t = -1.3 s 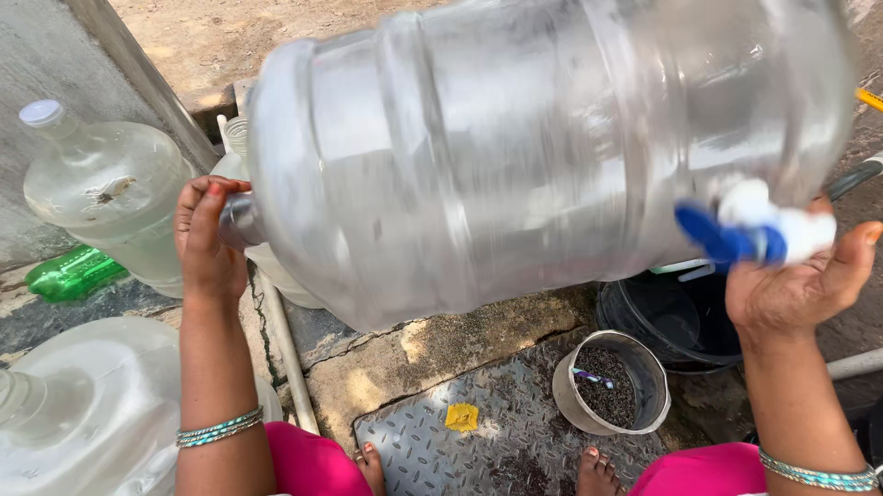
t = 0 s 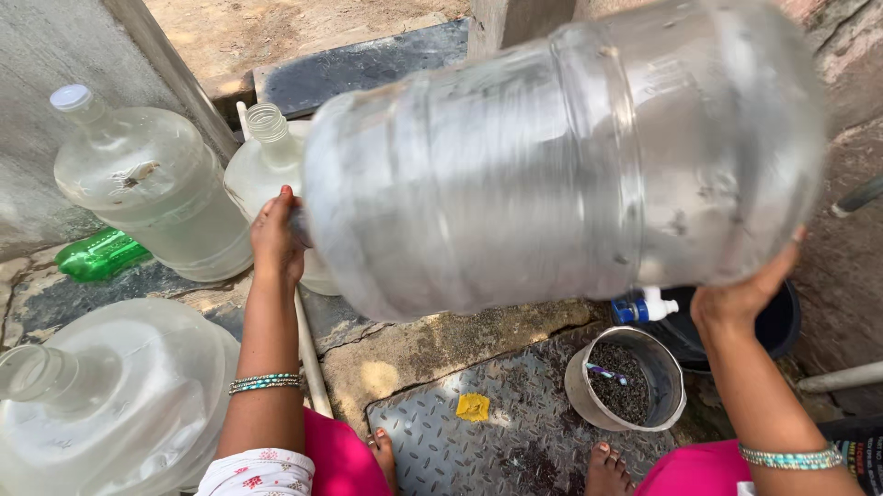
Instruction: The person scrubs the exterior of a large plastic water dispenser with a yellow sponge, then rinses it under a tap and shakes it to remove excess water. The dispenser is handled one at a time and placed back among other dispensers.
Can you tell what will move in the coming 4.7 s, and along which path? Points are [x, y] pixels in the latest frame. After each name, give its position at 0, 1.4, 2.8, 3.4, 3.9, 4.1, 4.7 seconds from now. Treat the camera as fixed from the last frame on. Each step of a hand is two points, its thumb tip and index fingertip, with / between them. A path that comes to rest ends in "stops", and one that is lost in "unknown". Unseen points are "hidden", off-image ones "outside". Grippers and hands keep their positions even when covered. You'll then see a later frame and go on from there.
large clear plastic water dispenser with blue and white tap: [552, 165] [502, 304] [542, 144] [491, 298] [560, 172] [550, 191] [519, 185]
left hand: [275, 193]/[297, 200] [328, 237]/[334, 251] [222, 189]/[232, 171] [305, 239]/[306, 271] [238, 196]/[255, 190] [253, 192]/[270, 200] [265, 206]/[256, 196]
right hand: [752, 223]/[709, 192] [625, 248]/[637, 265] [860, 256]/[802, 206] [645, 247]/[632, 255] [807, 252]/[749, 205] [777, 247]/[733, 216] [731, 254]/[732, 205]

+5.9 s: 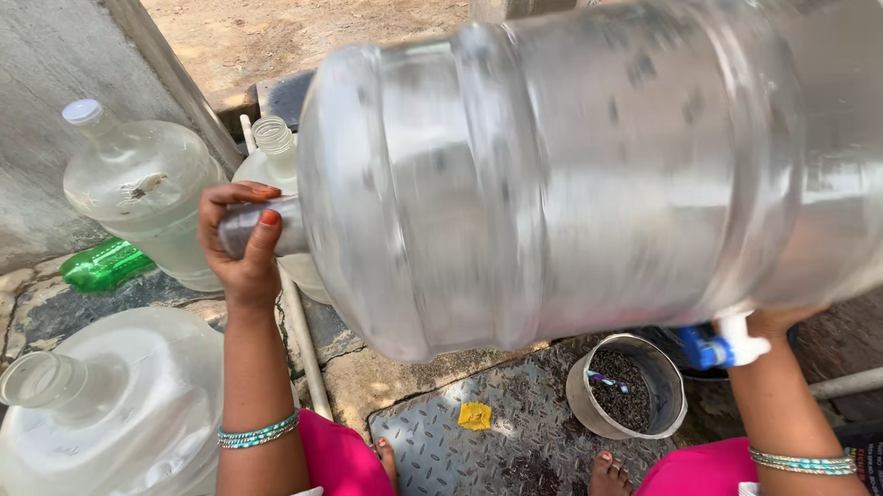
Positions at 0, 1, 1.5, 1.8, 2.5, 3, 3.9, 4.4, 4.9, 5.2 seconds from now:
large clear plastic water dispenser with blue and white tap: [586, 172] [573, 150] [512, 289] [501, 293] [515, 236] [516, 201] [486, 297] [555, 188] [487, 324] [557, 166]
left hand: [273, 214]/[250, 199] [262, 211]/[263, 212] [316, 250]/[322, 256] [313, 239]/[316, 249] [305, 222]/[311, 234] [265, 203]/[261, 193] [309, 238]/[297, 249] [266, 220]/[281, 218] [317, 262]/[311, 278] [256, 224]/[260, 211]
right hand: [776, 238]/[742, 206] [818, 258]/[777, 205] [697, 236]/[643, 253] [641, 258]/[633, 261] [705, 240]/[683, 229] [730, 259]/[715, 218] [626, 278]/[632, 284] [770, 268]/[739, 226] [614, 283]/[620, 308] [811, 284]/[766, 239]

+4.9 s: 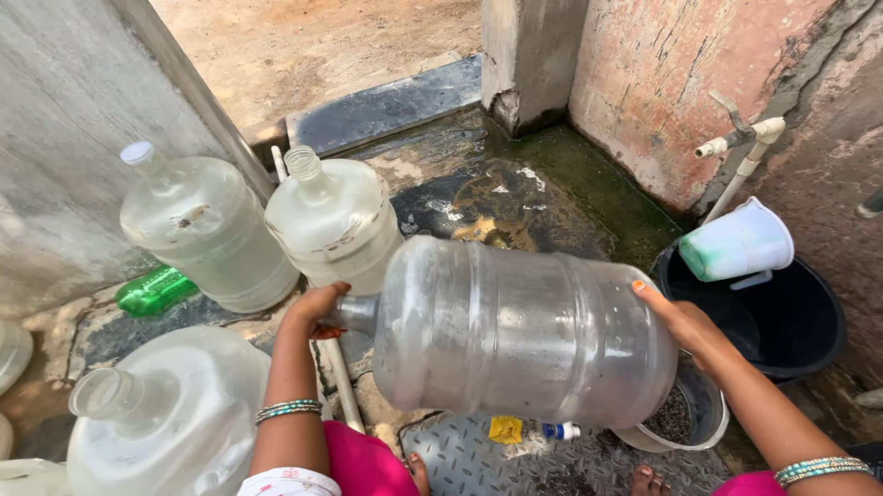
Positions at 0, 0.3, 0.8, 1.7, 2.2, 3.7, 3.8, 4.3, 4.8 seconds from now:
large clear plastic water dispenser with blue and white tap: [517, 332] [579, 170] [520, 277] [581, 178] [508, 330] [594, 191] [605, 196] [530, 345] [586, 197]
left hand: [350, 279]/[345, 295] [297, 243]/[300, 231] [329, 259]/[336, 278] [313, 232]/[315, 231] [358, 275]/[349, 287] [296, 237]/[295, 237] [301, 237]/[302, 241] [377, 283]/[373, 297] [298, 250]/[298, 242]
right hand: [644, 284]/[652, 310] [850, 269]/[798, 228] [698, 263]/[672, 256] [820, 174]/[801, 161] [643, 274]/[645, 293] [820, 249]/[795, 197] [813, 245]/[784, 201] [656, 279]/[668, 309] [814, 272]/[792, 231]

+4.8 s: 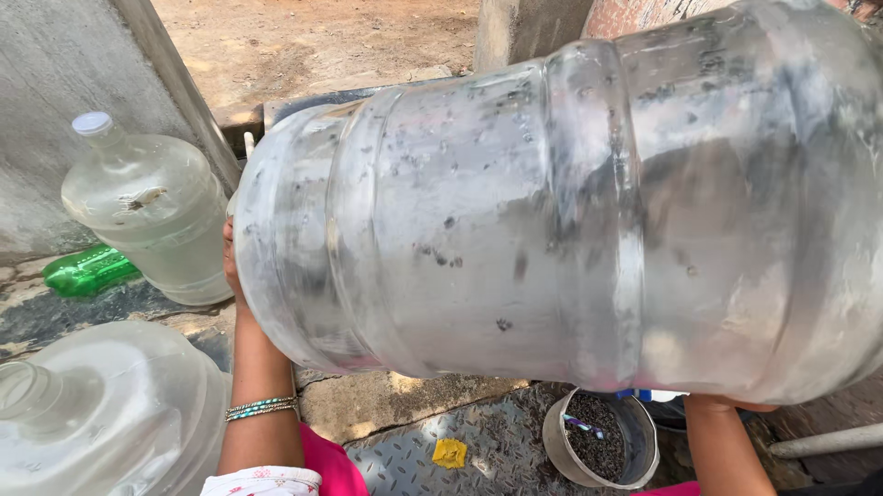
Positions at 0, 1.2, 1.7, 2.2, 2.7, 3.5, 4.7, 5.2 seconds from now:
large clear plastic water dispenser with blue and white tap: [559, 220] [551, 227] [475, 363] [545, 242] [478, 361] [506, 245] [509, 273] [488, 241]
left hand: [255, 234]/[257, 226] [220, 224]/[250, 233] [309, 269]/[293, 289] [237, 232]/[247, 233] [324, 286]/[309, 309] [297, 224]/[316, 237] [309, 238]/[316, 258] [264, 222]/[279, 219]
right hand: [758, 321]/[742, 279] [769, 311]/[728, 257] [597, 309]/[600, 330] [757, 301]/[719, 247] [598, 313]/[604, 338] [706, 287]/[664, 267] [702, 297]/[659, 288] [690, 294]/[670, 256]

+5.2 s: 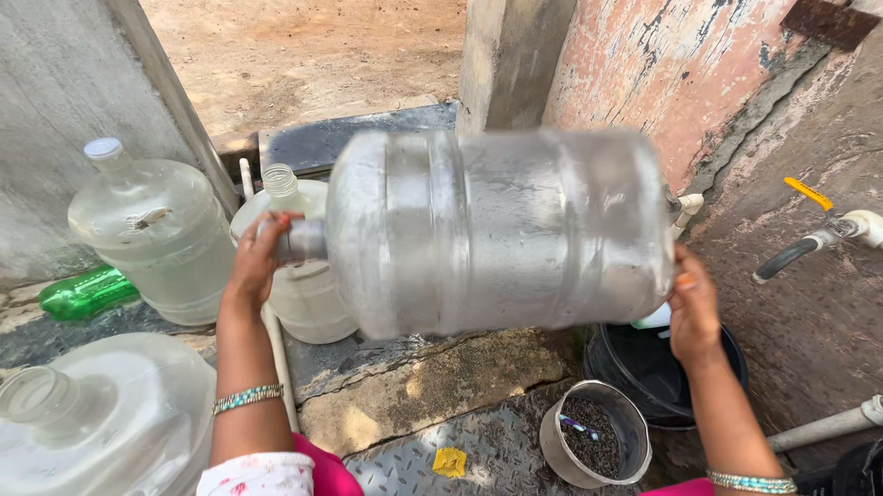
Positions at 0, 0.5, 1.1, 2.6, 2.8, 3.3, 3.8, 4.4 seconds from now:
large clear plastic water dispenser with blue and white tap: [493, 234] [530, 223] [529, 204] [551, 198] [490, 262] [517, 198] [517, 250] [503, 205]
left hand: [282, 220]/[295, 219] [306, 206]/[317, 214] [281, 210]/[286, 206] [263, 206]/[251, 206] [303, 219]/[291, 233] [258, 218]/[258, 202] [315, 224]/[317, 247] [280, 228]/[291, 221]
right hand: [681, 278]/[663, 246] [713, 234]/[682, 212] [762, 251]/[724, 220] [734, 274]/[685, 246] [657, 272]/[622, 271] [710, 277]/[697, 248] [693, 273]/[670, 257] [675, 284]/[685, 250]

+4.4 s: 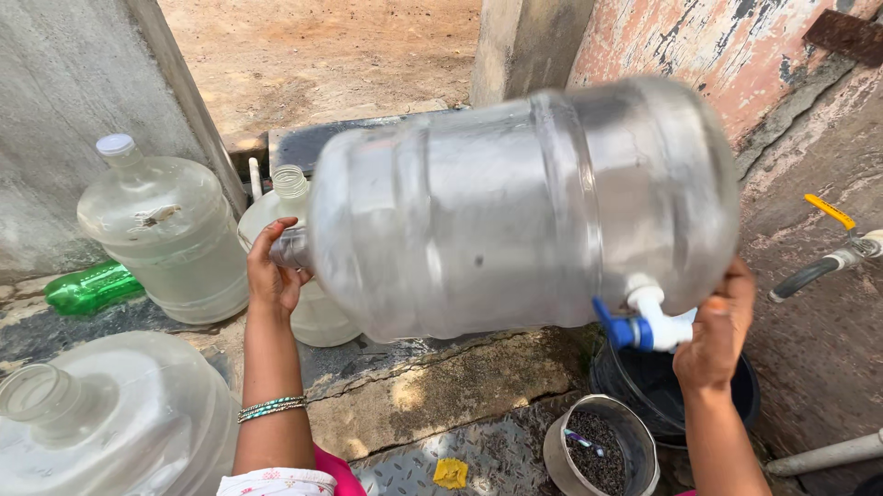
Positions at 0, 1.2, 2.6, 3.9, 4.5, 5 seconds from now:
large clear plastic water dispenser with blue and white tap: [513, 216] [546, 276] [514, 307] [555, 209] [469, 351] [542, 209]
left hand: [285, 234]/[296, 228] [355, 236]/[344, 258] [347, 243]/[337, 264] [246, 220]/[260, 218] [322, 242]/[301, 264] [252, 228]/[270, 232]
right hand: [691, 302]/[700, 267] [683, 237]/[683, 255] [654, 287]/[647, 295] [742, 289]/[710, 271] [596, 313]/[579, 335] [733, 301]/[724, 250]

